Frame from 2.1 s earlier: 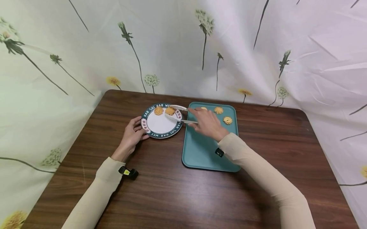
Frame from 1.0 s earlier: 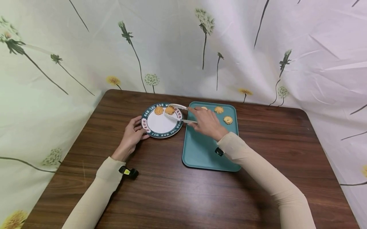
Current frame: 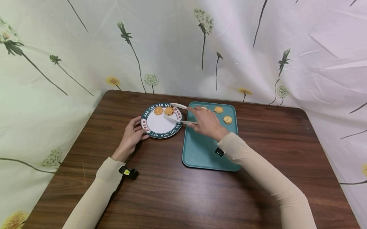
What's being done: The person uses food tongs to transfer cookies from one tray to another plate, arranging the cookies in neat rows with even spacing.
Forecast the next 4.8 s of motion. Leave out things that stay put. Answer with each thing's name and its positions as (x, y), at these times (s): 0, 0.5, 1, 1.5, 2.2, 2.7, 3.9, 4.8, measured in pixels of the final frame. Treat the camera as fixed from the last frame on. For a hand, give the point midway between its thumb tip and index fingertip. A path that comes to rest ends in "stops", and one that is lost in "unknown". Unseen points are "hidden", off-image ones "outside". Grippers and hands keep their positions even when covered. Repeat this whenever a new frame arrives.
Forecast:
white food tongs: (181, 114) (182, 116) (185, 117) (191, 116) (202, 117) (206, 119) (214, 123) (217, 124)
right hand: (180, 117) (181, 118) (184, 120) (191, 119) (200, 121) (205, 122) (211, 126) (215, 128)

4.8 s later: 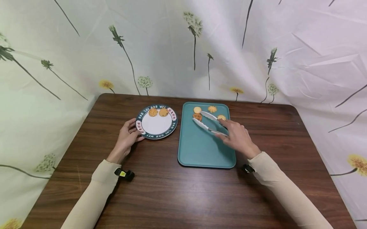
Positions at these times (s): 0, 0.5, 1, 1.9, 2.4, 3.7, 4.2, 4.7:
white food tongs: (210, 123) (211, 124) (212, 125) (211, 125) (210, 124) (194, 124) (186, 125) (180, 125)
brown pretzel-shaped cookie: (197, 117) (198, 117) (199, 118) (198, 118) (196, 117) (179, 117) (171, 119) (166, 121)
right hand: (209, 127) (210, 127) (211, 129) (211, 129) (209, 128) (193, 127) (185, 128) (180, 128)

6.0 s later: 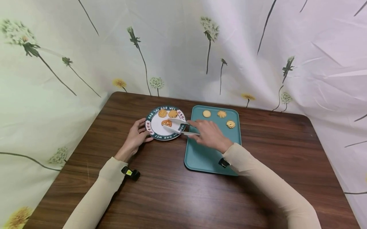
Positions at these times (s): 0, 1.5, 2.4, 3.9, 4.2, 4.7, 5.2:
white food tongs: (181, 127) (174, 126) (174, 125) (184, 122) (192, 122) (203, 121) (216, 124)
right hand: (180, 129) (173, 126) (173, 126) (183, 124) (191, 125) (201, 124) (214, 127)

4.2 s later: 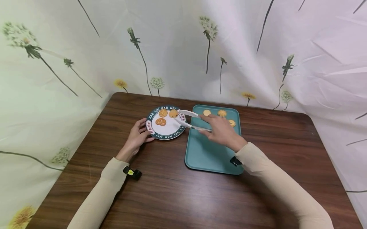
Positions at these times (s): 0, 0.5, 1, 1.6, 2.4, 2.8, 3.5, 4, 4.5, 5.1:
white food tongs: (192, 122) (203, 120) (216, 123) (227, 125) (234, 126) (237, 126) (241, 127) (241, 128) stops
right hand: (191, 124) (201, 124) (214, 126) (225, 129) (233, 129) (236, 129) (240, 131) (240, 132) stops

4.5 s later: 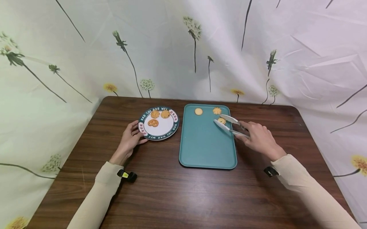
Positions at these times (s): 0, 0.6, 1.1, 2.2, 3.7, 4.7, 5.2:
white food tongs: (232, 125) (232, 126) (231, 126) (222, 124) (204, 120) (189, 121) (184, 123)
pale yellow swirl cookie: (221, 121) (221, 122) (220, 122) (211, 119) (192, 116) (177, 118) (173, 120)
right hand: (231, 129) (232, 130) (231, 130) (222, 128) (202, 124) (187, 124) (183, 125)

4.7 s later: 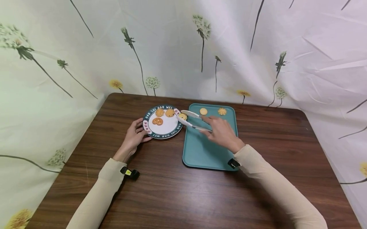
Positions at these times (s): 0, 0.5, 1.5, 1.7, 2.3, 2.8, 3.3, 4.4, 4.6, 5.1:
white food tongs: (194, 121) (189, 123) (182, 125) (181, 125) (180, 125) (180, 125) (180, 125) (190, 120) (195, 120) (207, 118)
pale yellow swirl cookie: (182, 117) (178, 119) (172, 121) stops
right hand: (192, 124) (188, 125) (181, 127) (180, 128) (179, 127) (178, 127) (178, 127) (189, 123) (193, 123) (204, 121)

